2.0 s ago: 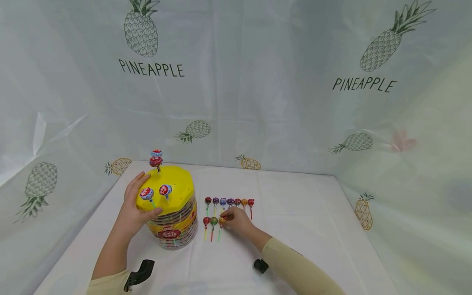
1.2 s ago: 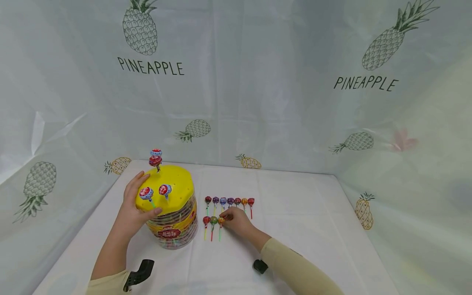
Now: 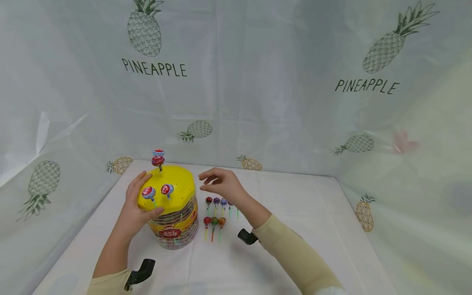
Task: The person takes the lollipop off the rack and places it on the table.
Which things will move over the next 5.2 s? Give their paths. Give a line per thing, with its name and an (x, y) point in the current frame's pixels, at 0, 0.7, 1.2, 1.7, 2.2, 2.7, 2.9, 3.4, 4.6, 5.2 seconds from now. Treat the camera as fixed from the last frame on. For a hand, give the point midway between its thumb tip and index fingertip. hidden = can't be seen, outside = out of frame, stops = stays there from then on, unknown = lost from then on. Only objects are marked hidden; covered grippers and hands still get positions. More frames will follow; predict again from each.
blue lollipop with yellow stick: (167, 190) (167, 190) (166, 192) (181, 182) (207, 194) (221, 205) (225, 208) (232, 216) (230, 222) (230, 221)
right hand: (199, 184) (172, 193) (161, 194) (177, 185) (204, 193) (220, 203) (224, 207) (231, 217) (228, 224) (229, 225)

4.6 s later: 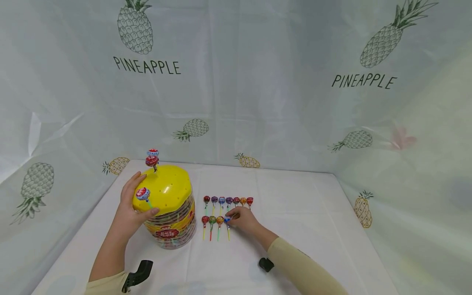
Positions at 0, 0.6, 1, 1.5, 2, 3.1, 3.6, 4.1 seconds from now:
right hand: (226, 223) (226, 224) (226, 223) (227, 223) (221, 202) (168, 167) (154, 165) (146, 164)

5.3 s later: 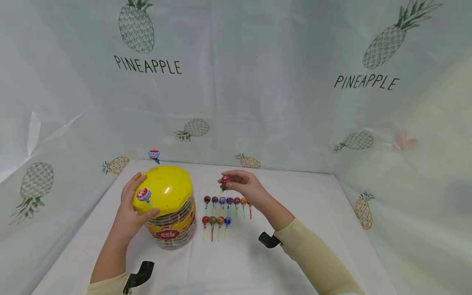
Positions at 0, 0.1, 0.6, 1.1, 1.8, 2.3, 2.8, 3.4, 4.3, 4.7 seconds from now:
dark red lollipop: (225, 180) (227, 183) (237, 203) (239, 215) (237, 220) stops
right hand: (224, 182) (226, 184) (237, 203) (240, 218) (236, 224) (237, 224) (236, 224) (234, 197) (175, 172) (160, 168)

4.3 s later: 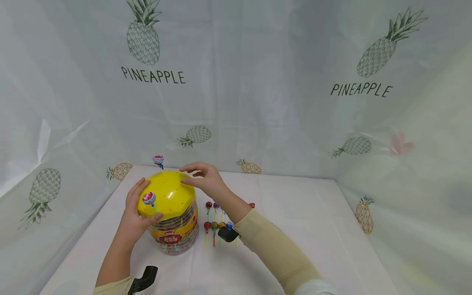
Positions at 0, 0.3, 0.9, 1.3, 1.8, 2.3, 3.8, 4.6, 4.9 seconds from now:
blue and red lollipop with yellow stick: (159, 160) (159, 160) (160, 156) (185, 154) (213, 176) (222, 203) (249, 223) stops
left hand: (155, 196) (154, 197) (155, 196) (155, 196) (155, 196) (155, 197) (149, 200) (150, 206) (151, 207)
right hand: (179, 176) (164, 173) (156, 167) (182, 162) (212, 182) (222, 209) (247, 229) (245, 233) (244, 234)

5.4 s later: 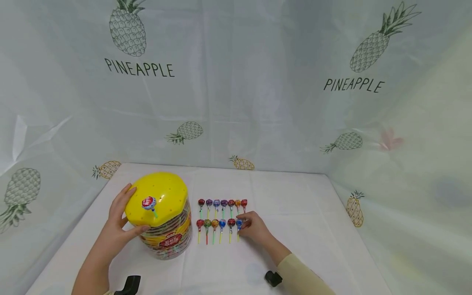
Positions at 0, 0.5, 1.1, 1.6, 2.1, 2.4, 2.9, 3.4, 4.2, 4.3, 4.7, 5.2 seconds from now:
blue and red lollipop with green stick: (149, 203) (149, 203) (149, 203) (149, 203) (151, 206) (154, 205) (166, 197) (197, 196) (225, 210) (228, 211) (241, 209) (252, 212)
right hand: (238, 229) (226, 205) (188, 199) (160, 207) (146, 211) (146, 210) (159, 199) (191, 201) (222, 213) (226, 213) (240, 211) (252, 211)

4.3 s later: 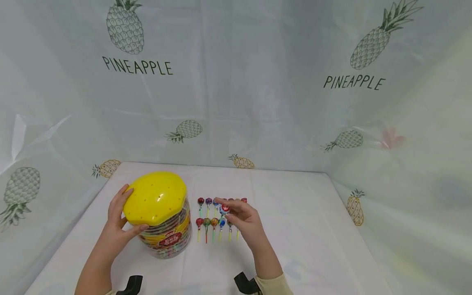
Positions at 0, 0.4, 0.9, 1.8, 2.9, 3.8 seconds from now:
blue and red lollipop with green stick: (224, 210) (239, 208) (250, 211) (248, 215) (246, 220) (247, 220)
lollipop tub with yellow rack lid: (159, 215) (159, 215) (159, 215) (159, 215) (159, 212) (160, 193)
left hand: (137, 208) (138, 207) (137, 208) (138, 208) (137, 206) (141, 182)
right hand: (224, 212) (239, 210) (251, 210) (246, 217) (244, 223) (245, 223)

